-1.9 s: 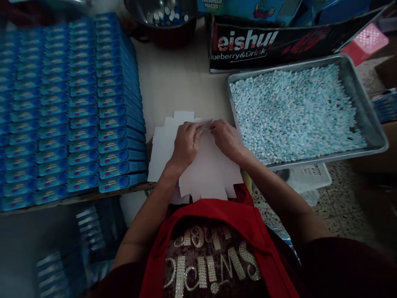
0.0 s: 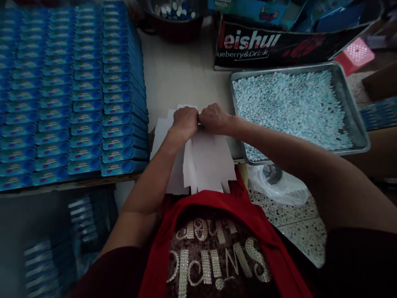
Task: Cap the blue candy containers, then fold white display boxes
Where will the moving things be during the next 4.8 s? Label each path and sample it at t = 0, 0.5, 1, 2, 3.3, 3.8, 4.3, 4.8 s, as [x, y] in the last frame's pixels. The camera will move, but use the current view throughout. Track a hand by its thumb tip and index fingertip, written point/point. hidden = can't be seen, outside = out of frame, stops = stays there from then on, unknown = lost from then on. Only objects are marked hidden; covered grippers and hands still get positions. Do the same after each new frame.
white and teal cardboard display box: [209, 159] [210, 157] [207, 152] [201, 160] [205, 158] [200, 166] [201, 166] [204, 142]
left hand: [207, 123]/[198, 122] [200, 120]/[194, 121] [166, 163]/[158, 158] unknown

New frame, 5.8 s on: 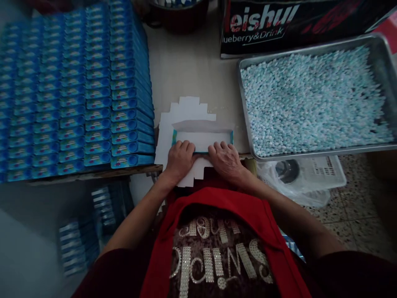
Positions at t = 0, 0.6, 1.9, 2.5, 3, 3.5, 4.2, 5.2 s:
white and teal cardboard display box: [202, 138] [207, 134] [192, 134] [192, 139] [212, 84] outside hidden hidden
white and teal cardboard display box: [180, 132] [180, 132] [180, 132] [180, 132] [180, 132] [190, 147] [191, 147] [210, 149]
left hand: [202, 153]/[193, 152] [184, 130]/[187, 139] [194, 149]/[190, 149] [190, 152]/[190, 153] [182, 133]/[171, 115] [190, 122]/[186, 98] [176, 89]/[175, 93] [192, 129]/[192, 117]
right hand: [209, 154]/[211, 153] [224, 137]/[216, 144] [200, 145]/[204, 142] [208, 130]/[209, 129] [241, 69]/[240, 75] outside/[237, 2] [221, 125]/[230, 102] [225, 125]/[218, 115]

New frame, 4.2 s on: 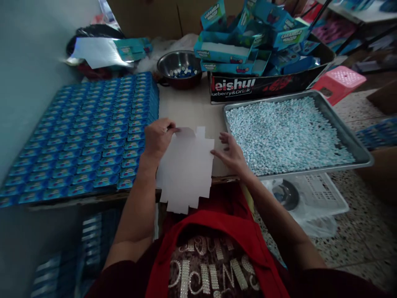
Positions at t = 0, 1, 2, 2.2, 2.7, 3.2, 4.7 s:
white and teal cardboard display box: [187, 170] [204, 172] [208, 173] [208, 174] [208, 176] [208, 175] [202, 178]
left hand: [178, 127]/[177, 129] [188, 155]/[189, 146] [193, 141]/[192, 142] [194, 144]/[196, 144] [197, 145]/[194, 144] [195, 144]/[192, 143] [185, 170]/[188, 153]
right hand: [211, 152]/[217, 135] [215, 152]/[210, 144] [210, 146]/[208, 135] [210, 144]/[206, 138] [200, 146]/[200, 146] [193, 147]/[194, 144] [209, 155]/[203, 150]

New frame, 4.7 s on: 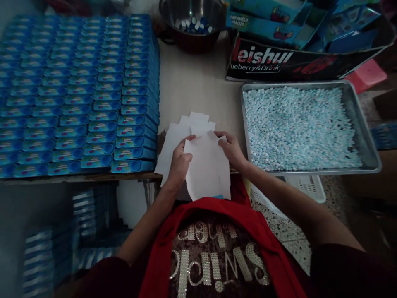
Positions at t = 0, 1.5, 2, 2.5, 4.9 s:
white and teal cardboard display box: [208, 166] [209, 166] [210, 169] [215, 151] [215, 170]
left hand: [192, 158]/[195, 137] [201, 141]/[199, 144] [203, 141]/[197, 142] [203, 166]/[198, 156] [212, 149]/[197, 137]
right hand: [219, 142]/[211, 135] [219, 148]/[220, 133] [202, 145]/[203, 144] unknown

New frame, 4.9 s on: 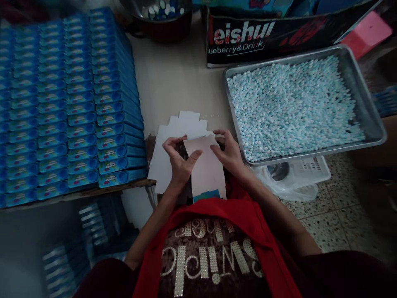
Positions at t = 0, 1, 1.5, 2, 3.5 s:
white and teal cardboard display box: [207, 168] [204, 170] [205, 170] [210, 167] [207, 148]
left hand: [199, 147]/[182, 137] [188, 145]/[187, 147] [187, 143]/[188, 147] [197, 192]/[198, 183] [194, 177]/[199, 174]

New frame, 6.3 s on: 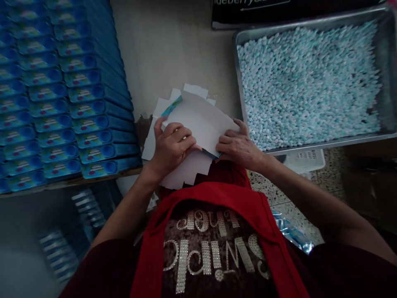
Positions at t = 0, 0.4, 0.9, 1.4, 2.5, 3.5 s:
white and teal cardboard display box: [198, 127] [203, 131] [198, 129] [196, 130] [189, 131] [185, 135]
left hand: [198, 144]/[190, 146] [208, 140]/[200, 136] [193, 148]/[192, 142] [199, 149]/[189, 145] unknown
right hand: [215, 154]/[221, 152] [221, 157]/[222, 140] [218, 152]/[213, 150] [205, 148]/[209, 148] [216, 124]/[212, 129] [199, 144]/[194, 144]

